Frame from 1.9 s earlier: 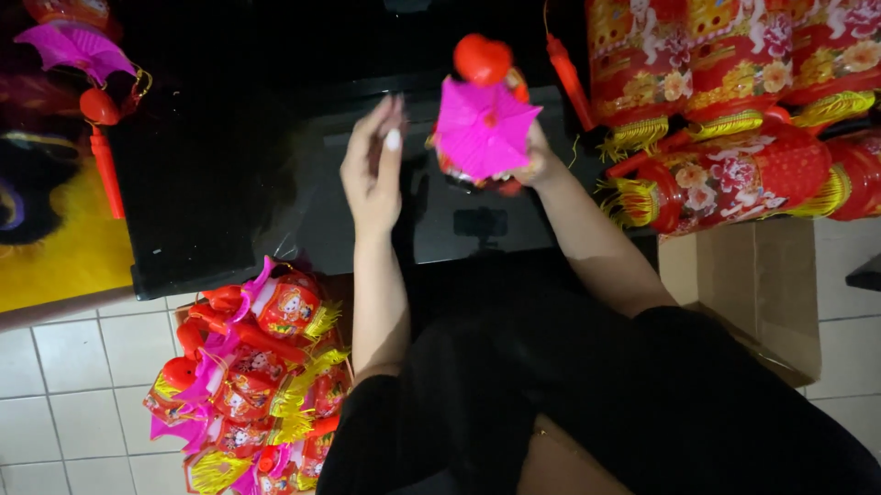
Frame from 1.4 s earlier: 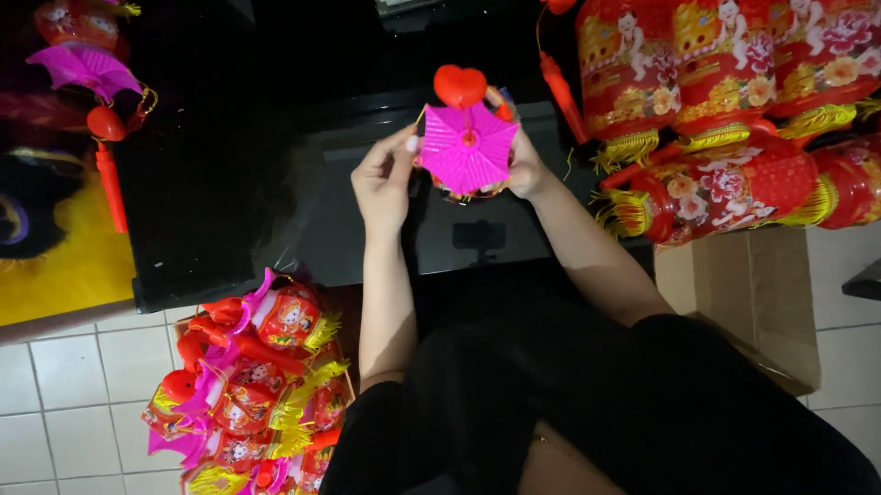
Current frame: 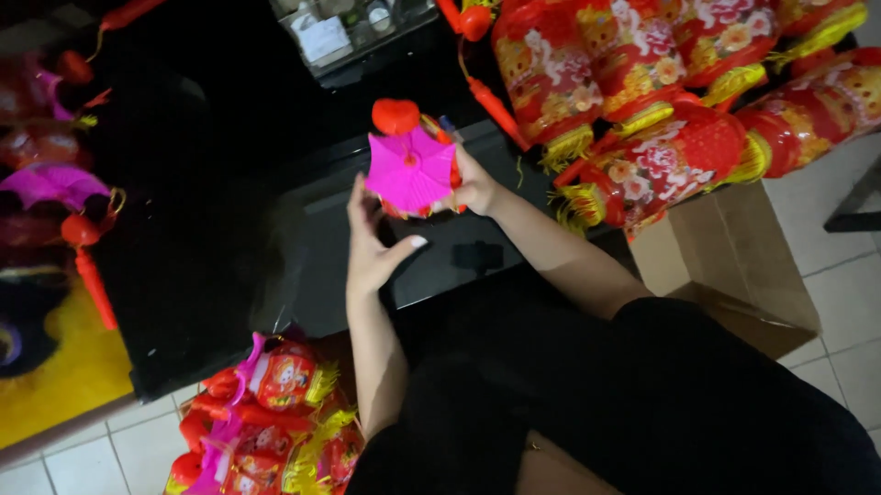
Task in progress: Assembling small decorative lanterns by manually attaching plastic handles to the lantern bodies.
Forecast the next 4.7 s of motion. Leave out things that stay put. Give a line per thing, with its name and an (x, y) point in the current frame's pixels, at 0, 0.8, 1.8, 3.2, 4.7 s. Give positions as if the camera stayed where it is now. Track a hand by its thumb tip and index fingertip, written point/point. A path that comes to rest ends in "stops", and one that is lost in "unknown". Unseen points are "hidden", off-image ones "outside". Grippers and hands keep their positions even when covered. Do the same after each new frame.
small red lantern with pink roof: (412, 175) (379, 197) (370, 199) (349, 200) (313, 205)
red plastic handle tube: (454, 168) (479, 158) (471, 162) (460, 163) (438, 159)
left hand: (425, 239)/(362, 177) (398, 216)/(363, 198) (390, 219)/(360, 199) (392, 206)/(315, 214) (396, 143)/(401, 129)
right hand: (426, 207)/(420, 126) (477, 146)/(450, 148) (472, 153)/(450, 154) (461, 157)/(444, 153) (448, 167)/(450, 158)

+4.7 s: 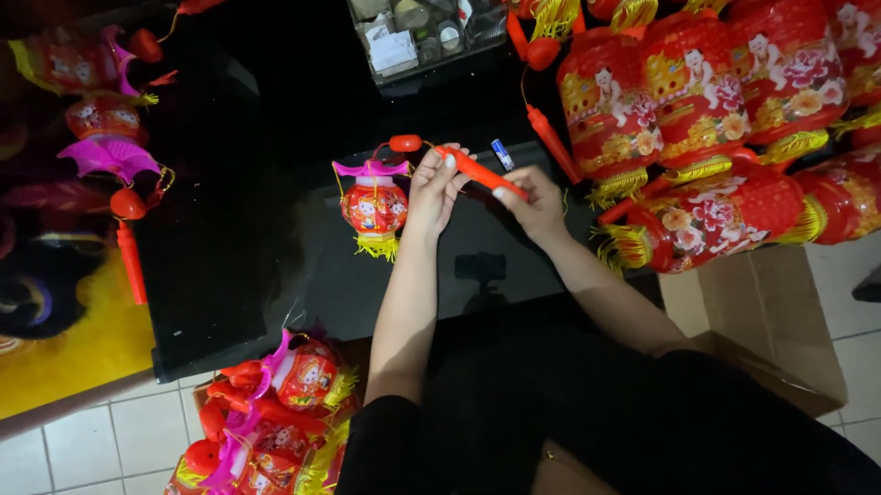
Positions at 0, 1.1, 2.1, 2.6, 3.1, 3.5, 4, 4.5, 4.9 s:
red plastic handle tube: (490, 179) (491, 171) (492, 174) (492, 158) (459, 177) (466, 190) (475, 191) stops
left hand: (452, 159)/(458, 145) (453, 162)/(454, 153) (450, 159)/(450, 152) (446, 159)/(448, 159) (456, 165)/(443, 163) (470, 178)/(452, 174) (483, 190)/(458, 182) stops
right hand: (499, 188)/(501, 179) (517, 178)/(512, 168) (513, 181)/(507, 165) (509, 180)/(514, 159) (483, 156)/(498, 125) (504, 138)/(498, 128) (507, 133)/(508, 131) (503, 137)/(512, 136) (505, 135)/(497, 133)

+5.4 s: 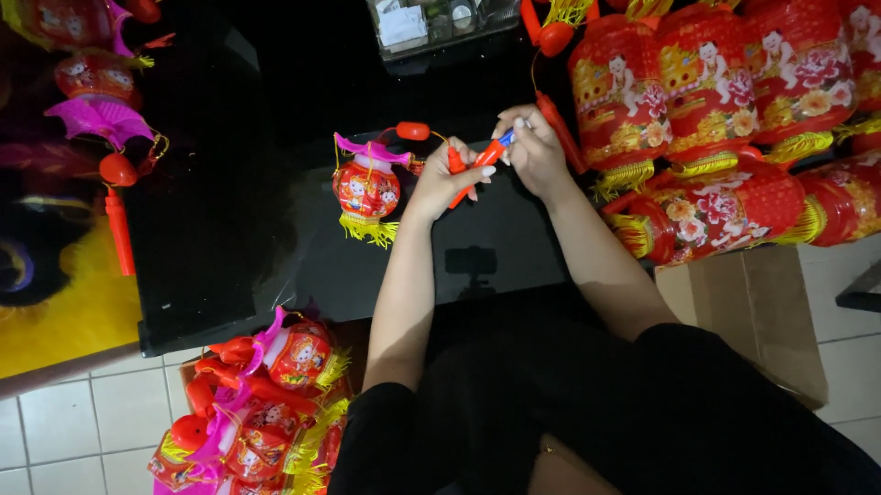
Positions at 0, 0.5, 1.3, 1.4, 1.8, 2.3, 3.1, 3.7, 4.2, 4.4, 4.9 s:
red plastic handle tube: (476, 173) (460, 151) (463, 149) (461, 150) (457, 153) (458, 153) (462, 151) (465, 154) (474, 158) (480, 165) (480, 169)
left hand: (491, 171)/(468, 163) (465, 146)/(445, 149) (412, 123)/(424, 125) (411, 122)/(424, 126) (409, 123)/(424, 124) (417, 128)/(420, 122) (432, 132)/(427, 112) (435, 135)/(426, 123) (445, 137)/(442, 119) (449, 145)/(445, 120) (460, 156)/(456, 136)
right hand: (518, 118)/(506, 115) (468, 175)/(484, 105) (465, 162)/(459, 137) (464, 163)/(456, 139) (464, 164)/(457, 146) (465, 165)/(457, 148) (464, 165)/(457, 138) (464, 170)/(459, 140) (468, 168)/(472, 147) (476, 169)/(471, 158) (490, 170)/(481, 160)

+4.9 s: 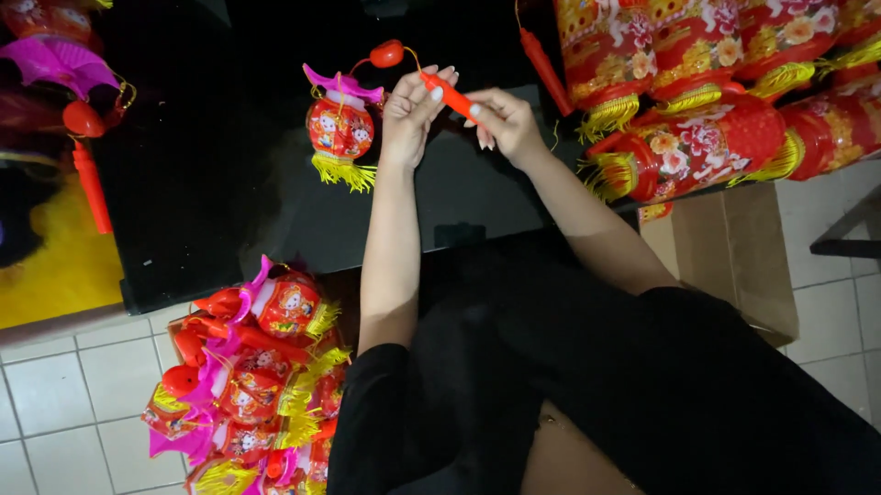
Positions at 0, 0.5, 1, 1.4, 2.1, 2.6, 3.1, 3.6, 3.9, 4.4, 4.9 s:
small red lantern with pink roof: (340, 127) (340, 127) (340, 127) (340, 127) (340, 127) (340, 127) (340, 127) (340, 127) (340, 127) (388, 98) (443, 164)
red plastic handle tube: (461, 106) (480, 123) (480, 124) (469, 123) (470, 120) (469, 114) (476, 128) (484, 133) (494, 125) (492, 117) (489, 164)
left hand: (441, 92)/(436, 70) (447, 98)/(444, 80) (454, 102)/(453, 74) (458, 107)/(451, 80) (458, 108)/(458, 78) (455, 102)/(450, 74) (458, 112)/(460, 82) (460, 108)/(465, 79) (470, 156)/(470, 120) (416, 122)/(368, 73) (424, 159)/(441, 161)
right hand: (471, 107)/(463, 97) (476, 111)/(460, 120) (480, 106)/(459, 122) (469, 123)/(464, 118) (458, 136)/(462, 116) (463, 127)/(474, 109) (473, 120)/(464, 115) (476, 108)/(467, 133) (490, 104)/(478, 121) (486, 105)/(471, 113) (493, 142)/(479, 148)

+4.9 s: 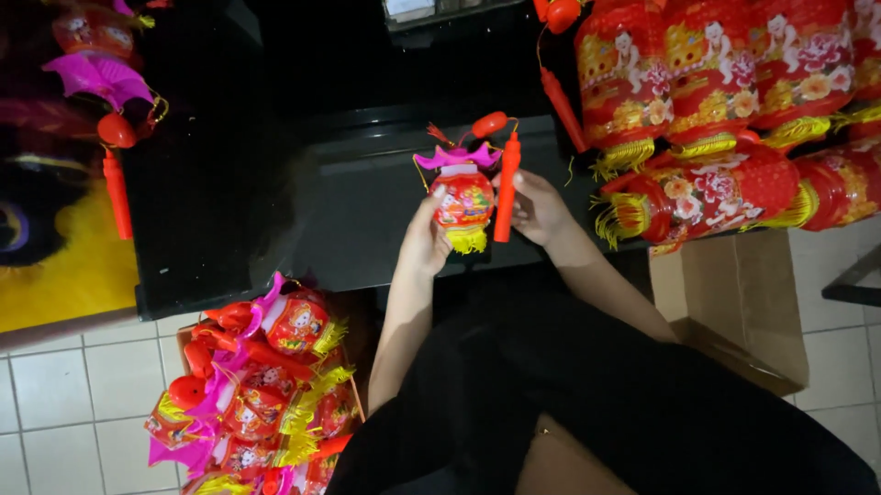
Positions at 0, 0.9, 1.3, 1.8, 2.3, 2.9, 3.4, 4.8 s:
small red lantern with pink roof: (463, 195) (486, 232) (421, 182) (384, 168) stops
red plastic handle tube: (507, 197) (535, 214) (520, 195) (515, 179) (520, 171) (516, 172) (509, 152) (516, 161)
left hand: (443, 189)/(459, 191) (478, 286)/(466, 225) (434, 190)/(396, 172) (493, 173)/(490, 171) (505, 139)/(511, 129) (497, 146)/(502, 129) (483, 139)/(487, 121) (481, 134)/(489, 124)
right hand: (512, 176)/(497, 180) (537, 233)/(533, 217) (522, 174)/(507, 182) (512, 163)/(504, 162) (515, 149)/(507, 149) (519, 161)/(506, 161) (535, 160)/(530, 146) (513, 172)/(526, 157)

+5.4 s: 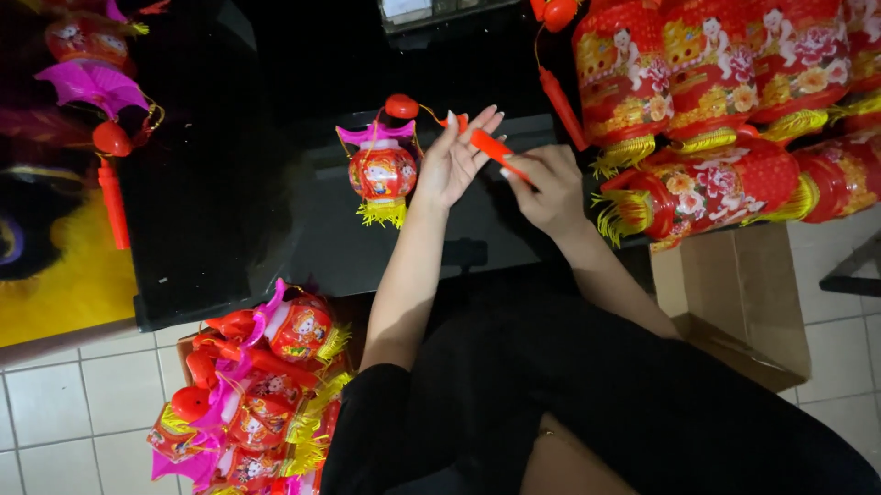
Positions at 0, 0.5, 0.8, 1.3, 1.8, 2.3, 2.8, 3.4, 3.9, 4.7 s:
red plastic handle tube: (501, 157) (472, 191) (534, 169) (512, 162) (522, 114) (504, 156) (505, 154) (499, 152) (497, 149) (503, 156)
blue and white battery: hidden hidden (471, 170) (483, 162) (502, 104) stops
left hand: (454, 116)/(472, 117) (464, 121)/(478, 124) (460, 119)/(469, 124) (461, 119)/(469, 116) (483, 139)/(482, 119) (462, 123)/(472, 111) (470, 126)/(472, 107) (461, 124)/(462, 107) (473, 130)/(470, 103) (479, 136)/(476, 109)
right hand: (506, 168)/(508, 158) (468, 192)/(465, 182) (497, 173)/(504, 160) (494, 171)/(505, 163) (511, 117)/(520, 111) (498, 172)/(504, 154) (510, 168)/(512, 154) (502, 167)/(506, 150) (511, 163)/(505, 161) (493, 167)/(510, 154)

